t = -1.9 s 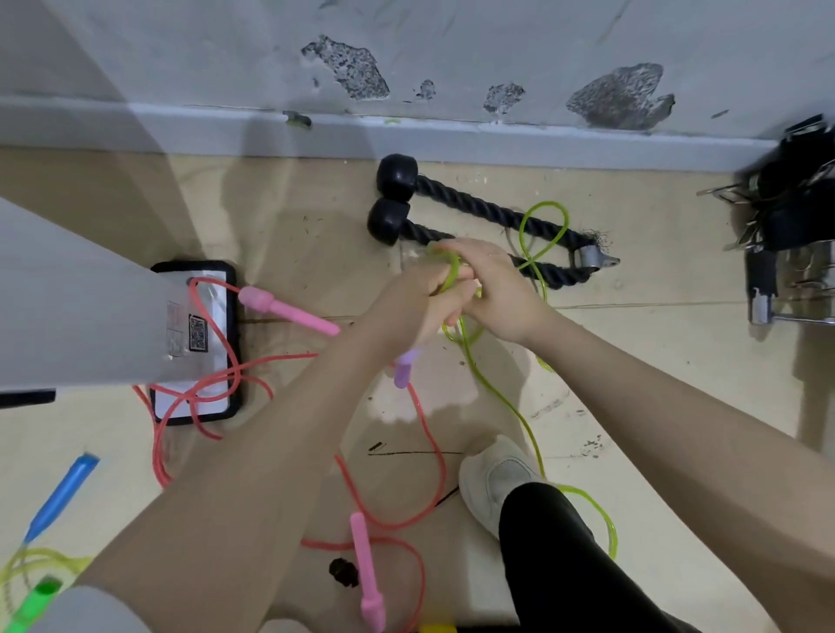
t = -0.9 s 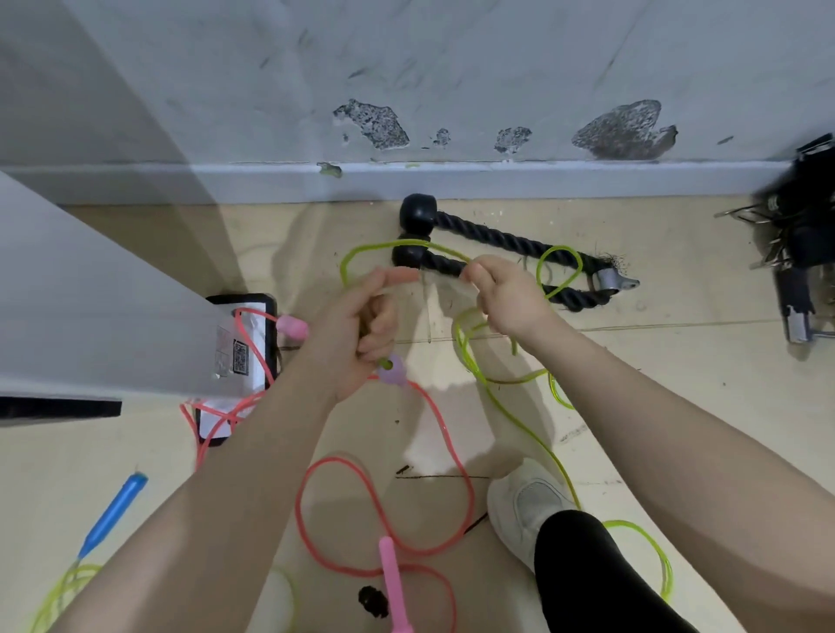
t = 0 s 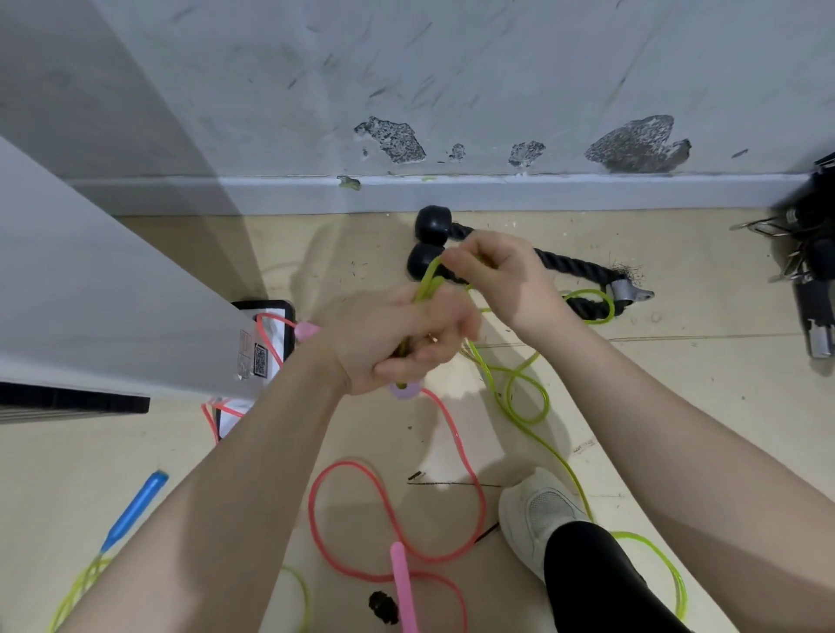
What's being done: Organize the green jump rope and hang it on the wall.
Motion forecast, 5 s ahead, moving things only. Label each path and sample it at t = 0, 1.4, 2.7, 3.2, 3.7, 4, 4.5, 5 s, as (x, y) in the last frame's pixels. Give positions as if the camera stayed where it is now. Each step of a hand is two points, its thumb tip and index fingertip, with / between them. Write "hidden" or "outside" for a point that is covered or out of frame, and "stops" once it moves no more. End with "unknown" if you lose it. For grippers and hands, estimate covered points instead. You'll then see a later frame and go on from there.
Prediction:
green jump rope with purple handles: (472, 347) (429, 323) (341, 337) (412, 358) (354, 351) (408, 349) (377, 353) (456, 327)
left hand: (478, 293)/(484, 338) (401, 293)/(437, 376) (325, 257)/(347, 279) (414, 266)/(471, 339) (376, 300)/(373, 300) (427, 267)/(493, 336) (400, 296)/(392, 287) (493, 316)/(468, 372)
right hand: (436, 250)/(457, 278) (444, 305)/(448, 318) (427, 437)/(409, 429) (409, 277)/(428, 302) (403, 379)/(395, 382) (414, 276)/(433, 290) (430, 435)/(408, 413) (472, 362)/(489, 364)

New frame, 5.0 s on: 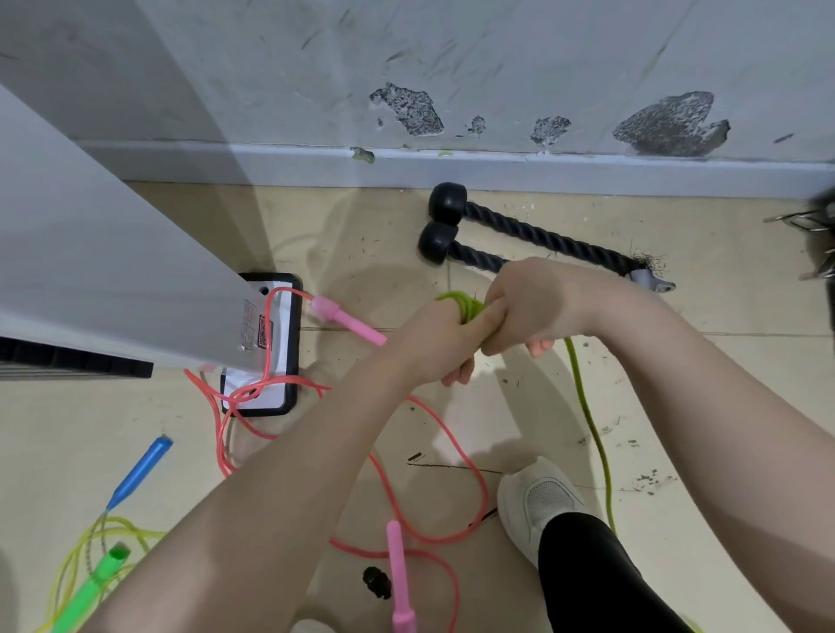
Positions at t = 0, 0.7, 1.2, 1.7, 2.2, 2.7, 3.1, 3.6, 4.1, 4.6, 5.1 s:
green jump rope with purple handles: (465, 308) (435, 275) (334, 292) (402, 290) (371, 329) (333, 293) (317, 288) (342, 356) (366, 325) (353, 330) (372, 319)
left hand: (504, 298)/(474, 355) (423, 241)/(419, 268) (358, 252)/(348, 231) (388, 204)/(470, 215) (357, 246)/(424, 313) (324, 221)/(374, 222) (356, 270)/(350, 253) (374, 273)/(371, 378) (360, 235)/(394, 324) (342, 239)/(382, 324) (353, 231)/(400, 297)
right hand: (478, 345)/(496, 348) (418, 190)/(434, 224) (385, 359)/(381, 362) (439, 275)/(424, 305) (394, 247)/(408, 256) (370, 310)/(355, 325) (375, 363)/(368, 352) (370, 384)/(327, 295) (381, 340)/(343, 280) (375, 339)/(334, 280) (382, 328)/(362, 274)

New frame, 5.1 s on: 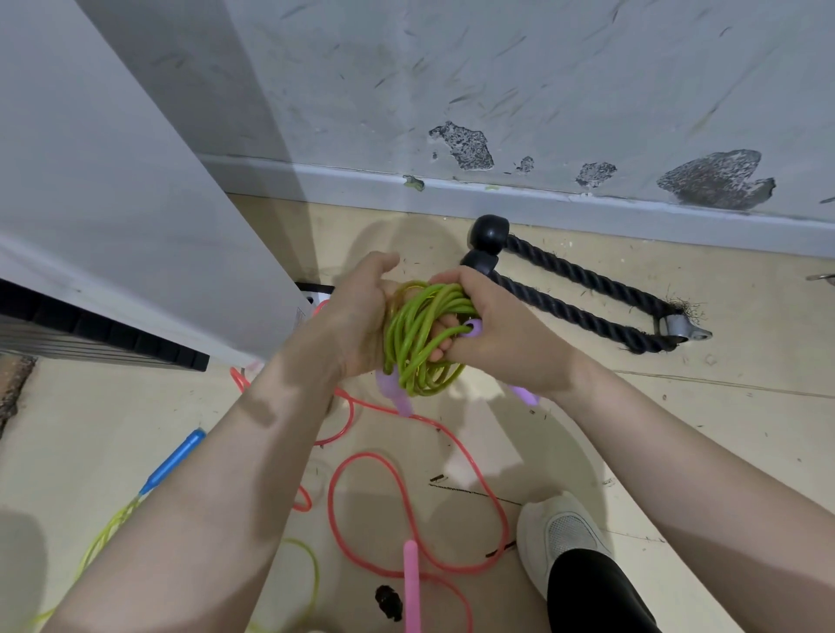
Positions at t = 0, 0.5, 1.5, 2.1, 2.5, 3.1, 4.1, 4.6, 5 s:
green jump rope with purple handles: (425, 337) (476, 299) (443, 344) (412, 334) (395, 329) (436, 288) (459, 308) (453, 296) (471, 319)
left hand: (414, 254)/(456, 319) (431, 295)/(464, 328) (458, 319)/(452, 315) (421, 301)/(414, 306) (391, 297)/(401, 302) (442, 277)/(441, 277) (464, 318)/(458, 285) (439, 292)/(443, 255) (457, 295)/(465, 300)
right hand: (433, 346)/(420, 294) (475, 298)/(460, 279) (445, 329)/(448, 270) (452, 328)/(461, 316) (447, 348)/(415, 334) (417, 320)/(450, 281) (438, 300)/(443, 278) (516, 219)/(459, 256) (508, 243)/(464, 280)

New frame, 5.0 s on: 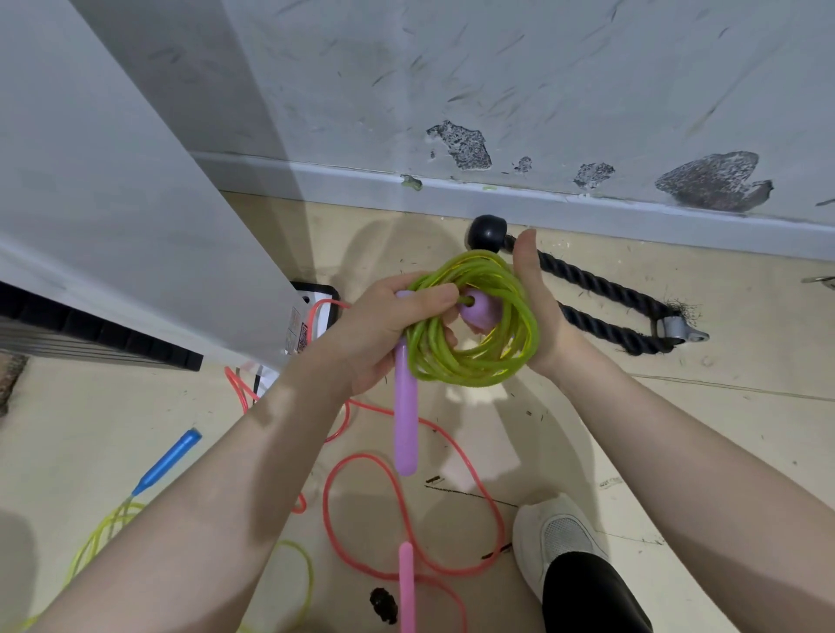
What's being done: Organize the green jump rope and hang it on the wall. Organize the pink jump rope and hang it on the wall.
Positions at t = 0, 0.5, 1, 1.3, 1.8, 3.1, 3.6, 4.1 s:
green jump rope with purple handles: (467, 320) (501, 313) (524, 322) (534, 278) hidden hidden hidden hidden
left hand: (453, 295)/(461, 300) (511, 334)/(480, 301) (516, 342)/(506, 295) (514, 277)/(525, 238) unknown
right hand: (506, 243)/(461, 280) (536, 235)/(524, 306) (579, 175)/(518, 221) (525, 304)/(490, 200) unknown

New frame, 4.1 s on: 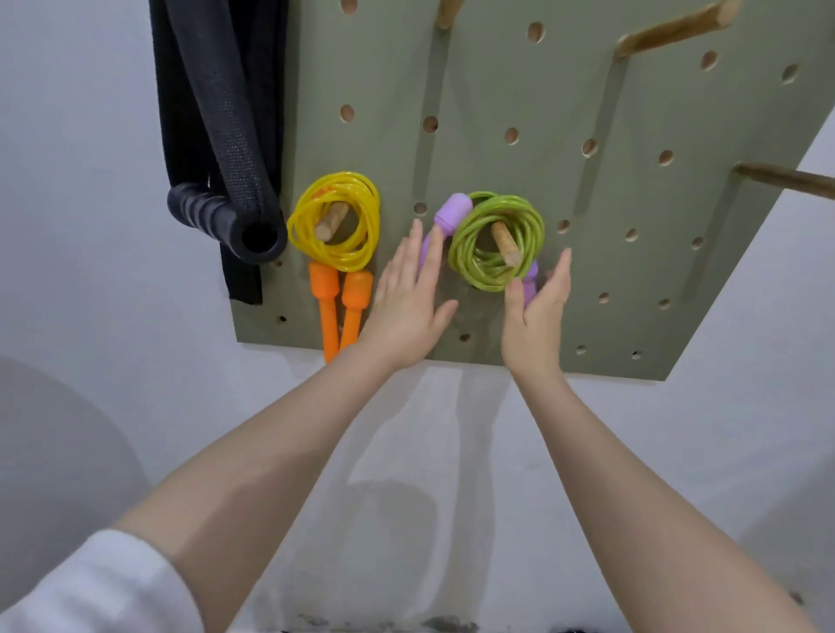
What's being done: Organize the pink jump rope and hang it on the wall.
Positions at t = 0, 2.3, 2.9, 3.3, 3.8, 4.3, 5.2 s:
left hand: (451, 299)/(434, 227) outside outside outside outside outside outside
right hand: (516, 274)/(559, 247) outside outside outside outside outside outside

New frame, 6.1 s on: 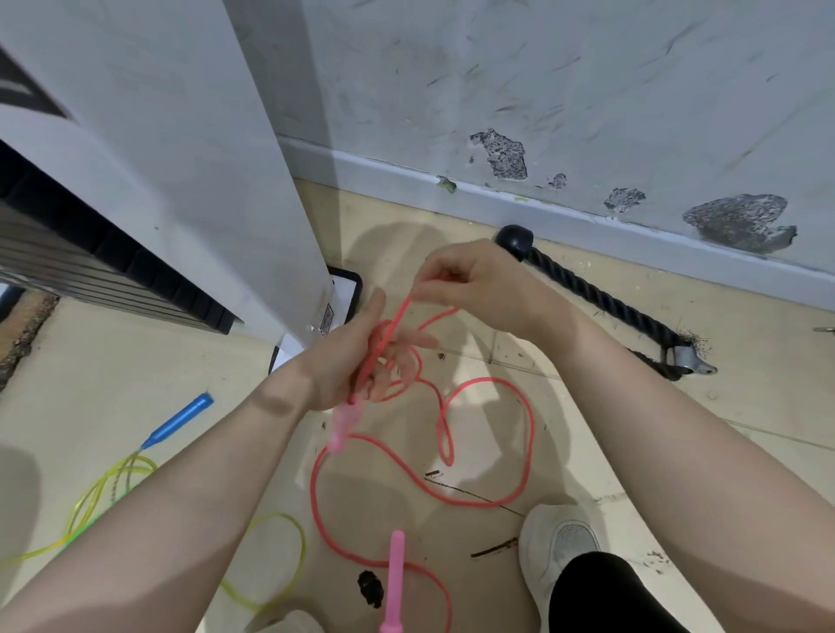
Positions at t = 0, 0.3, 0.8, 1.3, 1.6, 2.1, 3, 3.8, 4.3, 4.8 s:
pink jump rope: (424, 388) (410, 399) (417, 396) (415, 394) (427, 382) (436, 413) (409, 384) (390, 367) (382, 330) (398, 362)
left hand: (388, 285)/(437, 355) (412, 250)/(452, 267) (420, 279)/(460, 349) (381, 260)/(390, 237) (356, 270)/(350, 246) (393, 313)/(387, 293) (411, 296)/(439, 329) (415, 319)/(428, 331) (390, 253)/(413, 251) (406, 282)/(459, 368)
right hand: (410, 294)/(415, 299) (407, 317)/(414, 350) (443, 293)/(449, 300) (422, 395)/(431, 401) (451, 390)/(437, 391) (431, 325)/(446, 353) (413, 318)/(425, 323) (414, 337)/(416, 343) (402, 335)/(404, 369) (462, 243)/(470, 252)

